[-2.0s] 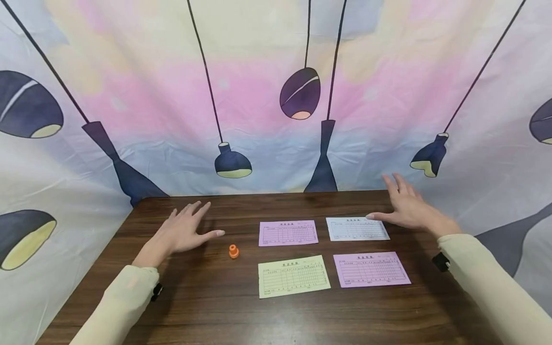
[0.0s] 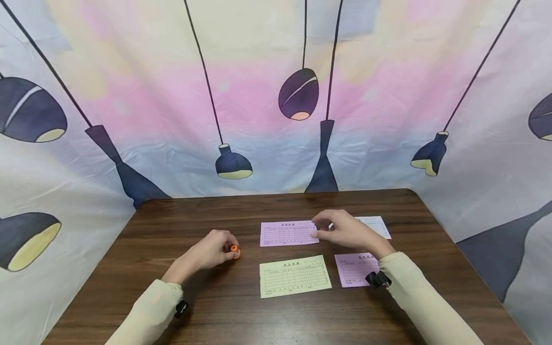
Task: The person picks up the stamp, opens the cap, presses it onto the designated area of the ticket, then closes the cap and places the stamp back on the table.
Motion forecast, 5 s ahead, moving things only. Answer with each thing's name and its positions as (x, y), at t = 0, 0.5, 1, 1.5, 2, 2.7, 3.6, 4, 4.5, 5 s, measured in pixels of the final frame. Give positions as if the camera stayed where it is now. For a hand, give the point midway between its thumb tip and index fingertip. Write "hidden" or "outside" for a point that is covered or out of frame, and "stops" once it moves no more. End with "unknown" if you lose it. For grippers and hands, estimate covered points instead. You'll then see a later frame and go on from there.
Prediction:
small orange stamp: (235, 250) (238, 248) (242, 241) (237, 239) (239, 241) (237, 239) (220, 241) (209, 247) stops
round orange stamp cap: (236, 256) (244, 250) (248, 242) (243, 239) (246, 240) (243, 238) (239, 246) (239, 255) (236, 260) (236, 260)
left hand: (230, 256) (233, 251) (235, 244) (231, 242) (233, 244) (230, 242) (213, 243) (202, 248) stops
right hand: (305, 231) (291, 233) (270, 238) (245, 239) (236, 239) (233, 243) (230, 250) (230, 261) (226, 264) (226, 264)

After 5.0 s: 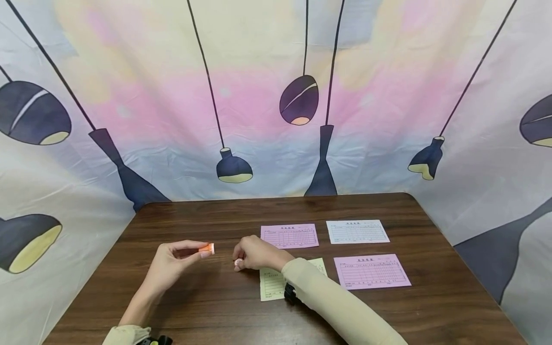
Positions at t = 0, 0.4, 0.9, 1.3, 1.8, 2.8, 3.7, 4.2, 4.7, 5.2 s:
small orange stamp: (207, 248) (208, 247) (214, 243) (227, 243) (245, 240) (271, 230) (290, 226) (300, 227) (303, 229) (305, 232)
left hand: (201, 249) (201, 247) (207, 243) (220, 240) (239, 239) (270, 234) (288, 229) (295, 229) (299, 232) (301, 234)
right hand: (226, 267) (226, 266) (237, 255) (252, 251) (282, 243) (305, 244) (303, 247) unknown

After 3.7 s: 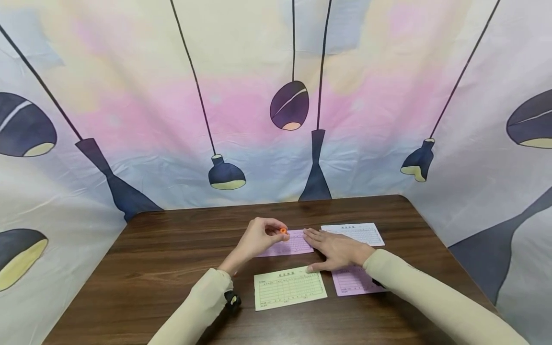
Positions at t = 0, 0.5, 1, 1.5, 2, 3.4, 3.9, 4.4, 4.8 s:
small orange stamp: (284, 232) (294, 232) (297, 235) (299, 237) (300, 240) (300, 239) (300, 238) (301, 238) (297, 232)
left hand: (282, 235) (289, 234) (294, 237) (296, 239) (297, 243) (296, 247) (297, 246) (297, 246) (295, 238)

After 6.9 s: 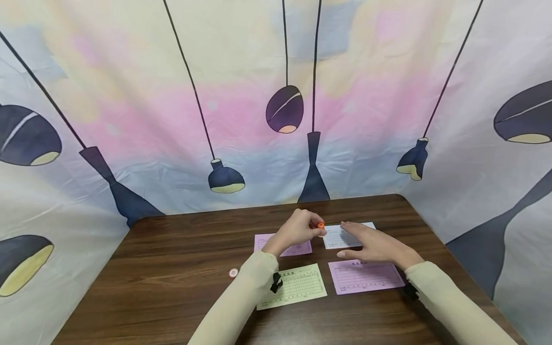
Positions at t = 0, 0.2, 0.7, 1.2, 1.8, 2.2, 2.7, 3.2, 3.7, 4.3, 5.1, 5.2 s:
small orange stamp: (321, 226) (325, 228) (339, 229) (345, 228) (351, 229) (361, 228) (368, 228) (369, 228) (367, 230) stops
left hand: (319, 232) (324, 234) (337, 234) (344, 233) (350, 233) (360, 232) (367, 231) (366, 231) (365, 233) stops
right hand: (333, 239) (341, 238) (355, 239) (364, 241) stops

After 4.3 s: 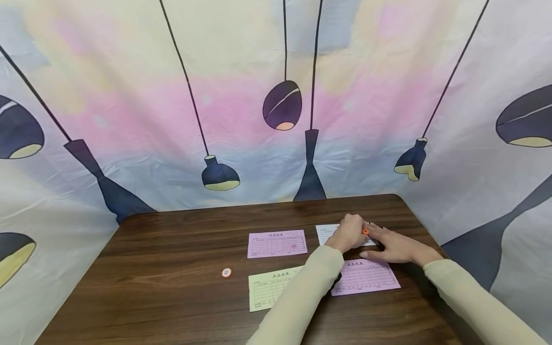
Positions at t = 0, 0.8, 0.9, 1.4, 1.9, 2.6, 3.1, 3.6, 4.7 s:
small orange stamp: (366, 232) (367, 232) (368, 232) hidden hidden (363, 227) (353, 226) (343, 231) (356, 251)
left hand: (361, 238) (360, 236) (359, 236) (361, 234) (359, 236) (363, 233) (353, 228) (343, 235) (355, 258)
right hand: (356, 240) (357, 240) (357, 241) (356, 241) (356, 241) (356, 240) (355, 240) (353, 241) (372, 276)

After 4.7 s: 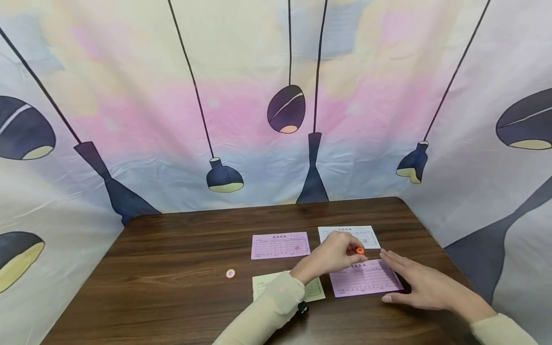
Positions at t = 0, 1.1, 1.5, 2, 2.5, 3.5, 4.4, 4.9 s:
small orange stamp: (360, 251) (377, 262) (385, 269) (388, 275) (388, 275) (389, 274) (390, 272) hidden
left hand: (359, 259) (376, 267) (385, 275) (382, 283) (381, 282) (383, 282) (384, 278) (383, 276)
right hand: (375, 276) (377, 285) (378, 286) stops

